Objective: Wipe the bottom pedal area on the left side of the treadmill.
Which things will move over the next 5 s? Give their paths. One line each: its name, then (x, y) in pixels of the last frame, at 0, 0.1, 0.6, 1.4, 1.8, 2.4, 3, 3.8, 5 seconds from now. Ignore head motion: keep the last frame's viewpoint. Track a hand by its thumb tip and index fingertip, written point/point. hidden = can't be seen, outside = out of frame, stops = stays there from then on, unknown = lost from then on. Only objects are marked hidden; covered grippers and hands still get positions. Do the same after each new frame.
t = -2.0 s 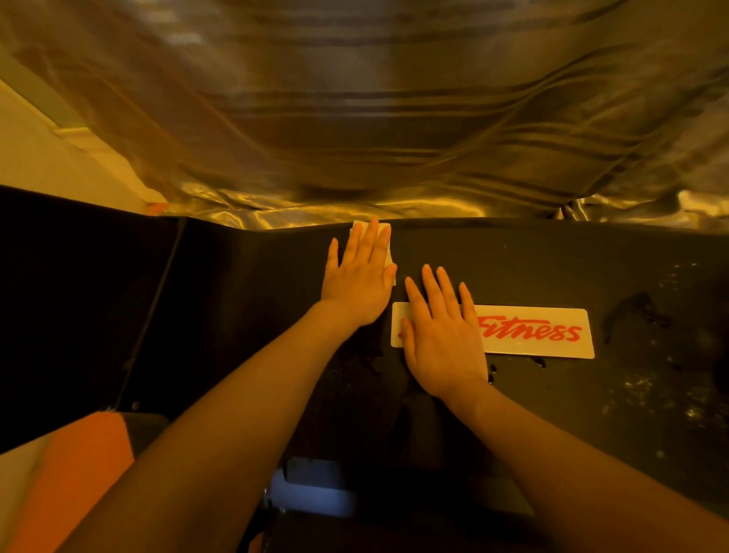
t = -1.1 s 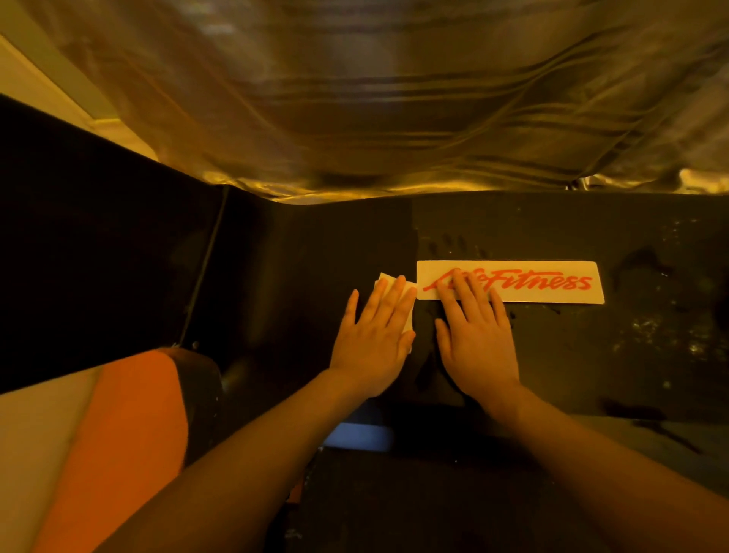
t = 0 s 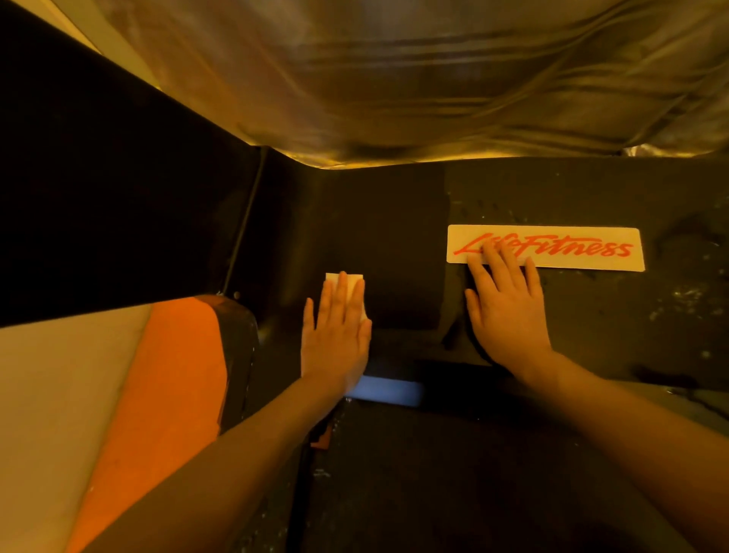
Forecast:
folded white cleaning wipe: (344, 306) (378, 310) (329, 342) (345, 386) (370, 395) (358, 407) (400, 414) (422, 398) (441, 209)
left hand: (365, 318)/(353, 277) (398, 328)/(390, 284) (352, 345)/(336, 302) (382, 399)/(349, 353) (399, 413)/(376, 362) (402, 421)/(350, 377) (436, 448)/(411, 386) (443, 442)/(430, 381) (459, 230)/(448, 190)
right hand: (468, 287)/(475, 257) (465, 305)/(471, 273) (470, 317)/(474, 280) (454, 367)/(452, 321) (453, 368)/(451, 320) (452, 366)/(451, 319) (453, 366)/(451, 320) (455, 365)/(452, 321) (492, 240)/(497, 212)

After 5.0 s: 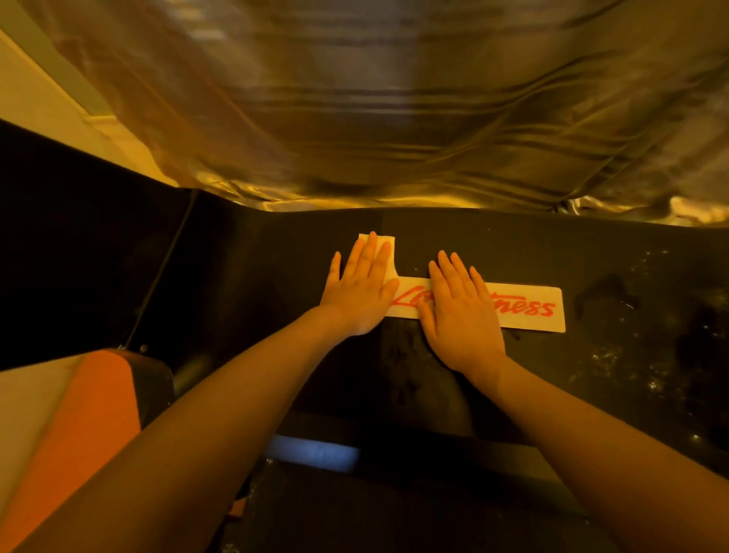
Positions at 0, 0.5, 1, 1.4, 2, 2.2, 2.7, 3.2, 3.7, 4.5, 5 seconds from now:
folded white cleaning wipe: (377, 259) (392, 233) (382, 231) (384, 237) (404, 234) (405, 251) (417, 247) (421, 237) (430, 233) (433, 256) (455, 247)
left hand: (394, 281)/(384, 239) (393, 244)/(378, 204) (351, 255)/(337, 228) (352, 256)/(336, 228) (366, 260)/(344, 231) (369, 260)/(345, 231) (371, 261)/(347, 231) (381, 264)/(354, 233) (382, 271)/(358, 242) stops
right hand: (421, 294)/(432, 264) (419, 295)/(431, 267) (376, 223)/(384, 191) (373, 240)/(382, 204) (392, 241)/(398, 203) (395, 260)/(402, 221) (407, 255)/(416, 216) (406, 245)/(422, 208) (417, 242)/(431, 205) (418, 265)/(435, 231) (444, 256)/(459, 220)

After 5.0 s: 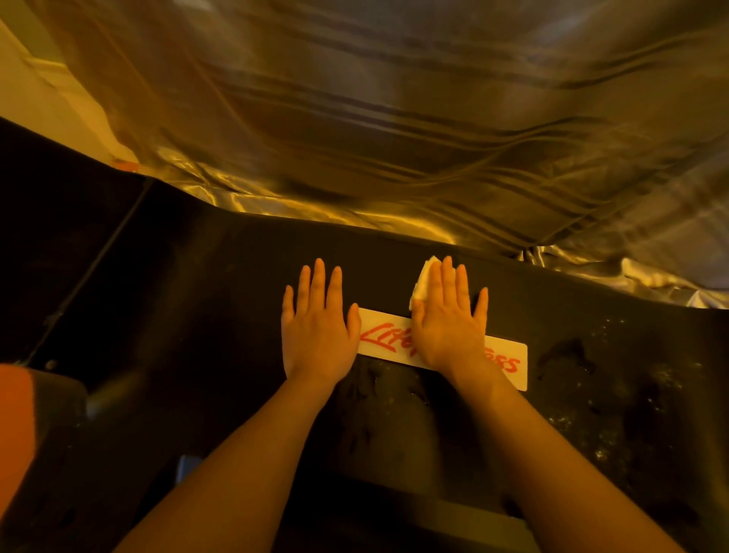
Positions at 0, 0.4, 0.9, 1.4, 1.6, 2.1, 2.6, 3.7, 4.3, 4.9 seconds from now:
folded white cleaning wipe: (431, 286) (442, 277) (459, 280) (470, 294) (473, 278) (453, 274) (476, 302) (522, 305) (487, 319) (374, 332)
left hand: (353, 301)/(332, 263) (353, 301)/(332, 262) (352, 301)/(330, 264) (351, 303)/(329, 265) (353, 302)/(330, 264) (352, 301)/(330, 264) (352, 301)/(330, 264) (350, 302)/(329, 266) (351, 299)/(332, 265) (327, 320)/(312, 282)
right hand: (418, 294)/(439, 258) (430, 283)/(450, 251) (445, 289)/(465, 255) (457, 299)/(480, 265) (460, 283)/(480, 248) (440, 281)/(457, 246) (464, 308)/(490, 275) (510, 312)/(534, 281) (478, 329)/(479, 301) (354, 350)/(364, 306)

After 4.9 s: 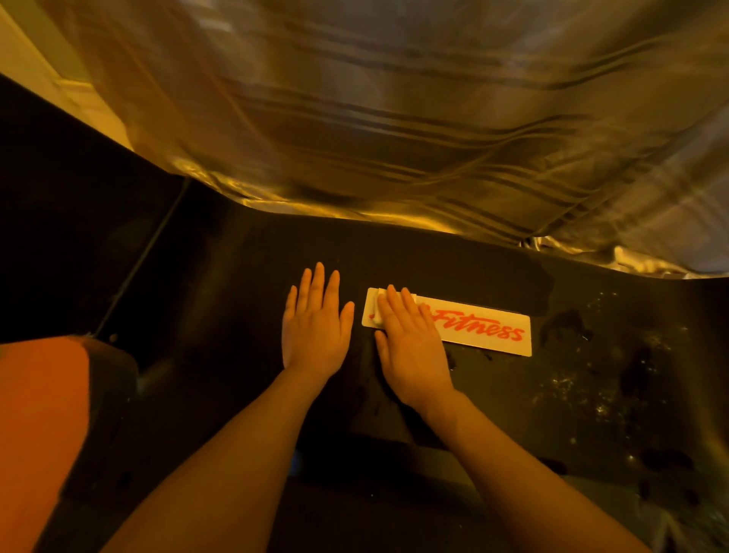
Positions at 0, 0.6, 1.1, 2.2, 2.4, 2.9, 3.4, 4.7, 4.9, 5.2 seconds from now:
folded white cleaning wipe: (391, 309) (402, 317) (390, 318) (516, 339) (510, 328) (456, 331) (388, 354) (374, 407) (386, 362) (397, 434)
left hand: (348, 300)/(331, 268) (347, 301)/(330, 268) (350, 304)/(341, 273) (352, 306)/(340, 272) (352, 304)/(341, 272) (347, 313)/(346, 276) (338, 326)/(339, 290) (325, 343)/(331, 309) (324, 343)/(331, 308) (332, 345)/(340, 309)
right hand: (373, 326)/(380, 286) (377, 344)/(391, 300) (368, 342)/(377, 298) (479, 361)/(513, 322) (466, 340)/(505, 308) (410, 360)/(448, 310) (350, 378)/(378, 329) (335, 443)/(365, 389) (346, 390)/(378, 339) (352, 468)/(389, 416)

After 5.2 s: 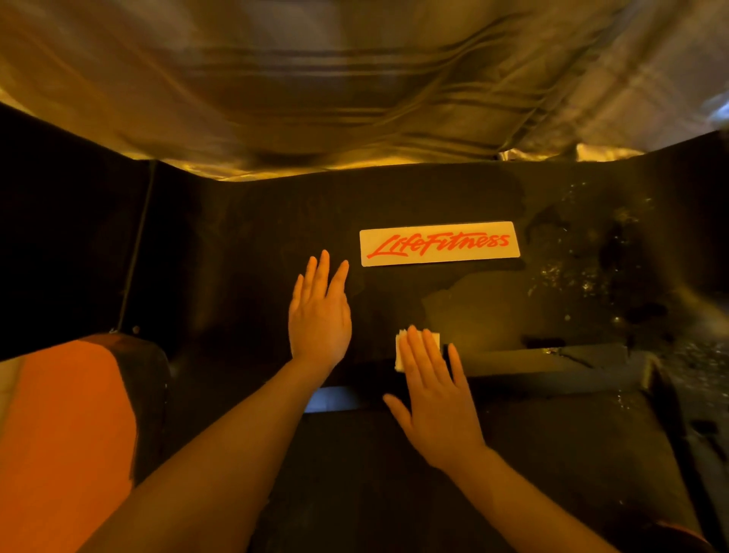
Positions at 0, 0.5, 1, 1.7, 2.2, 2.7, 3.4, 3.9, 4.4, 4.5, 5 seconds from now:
folded white cleaning wipe: (417, 351) (422, 292) (439, 283) (454, 281) (466, 312) (480, 325) (490, 319) (513, 283) (473, 337) (438, 346) (443, 372)
left hand: (340, 291)/(339, 257) (351, 292)/(338, 260) (351, 293)/(338, 260) (377, 291)/(370, 261) (377, 291)/(369, 261) (377, 291)/(369, 261) (377, 291)/(369, 260) (377, 292)/(370, 261) (375, 295)/(368, 253) (357, 308)/(348, 267) (324, 336)/(312, 300)
right hand: (386, 388)/(407, 339) (386, 322)/(411, 278) (405, 310)/(429, 267) (418, 310)/(445, 265) (424, 341)/(456, 301) (435, 353)/(472, 315) (447, 343)/(481, 305) (472, 307)/(504, 268) (432, 363)/(468, 320) (398, 379)/(430, 330) (397, 397)/(443, 359)

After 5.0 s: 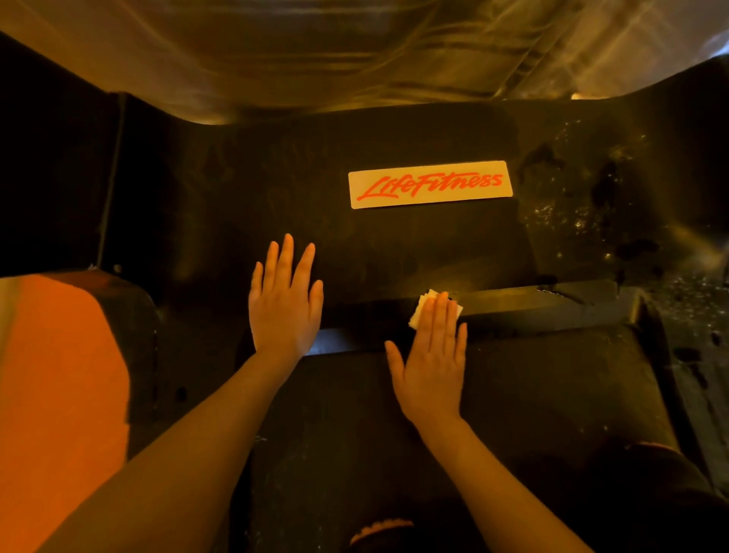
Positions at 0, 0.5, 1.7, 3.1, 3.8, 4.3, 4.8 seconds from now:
folded white cleaning wipe: (435, 312) (410, 312) (383, 332) (504, 322) (532, 221) (532, 189) (520, 139)
left hand: (315, 281)/(302, 246) (314, 283)/(302, 249) (313, 282)/(301, 247) (379, 282)/(377, 252) (473, 217)/(475, 183) (477, 192)/(482, 166) (469, 157)/(463, 127)
right hand: (390, 338)/(435, 301) (369, 347)/(406, 298) (335, 370)/(382, 317) (445, 325)/(508, 312) (499, 249)/(519, 203) (499, 220)/(516, 175) (485, 170)/(505, 122)

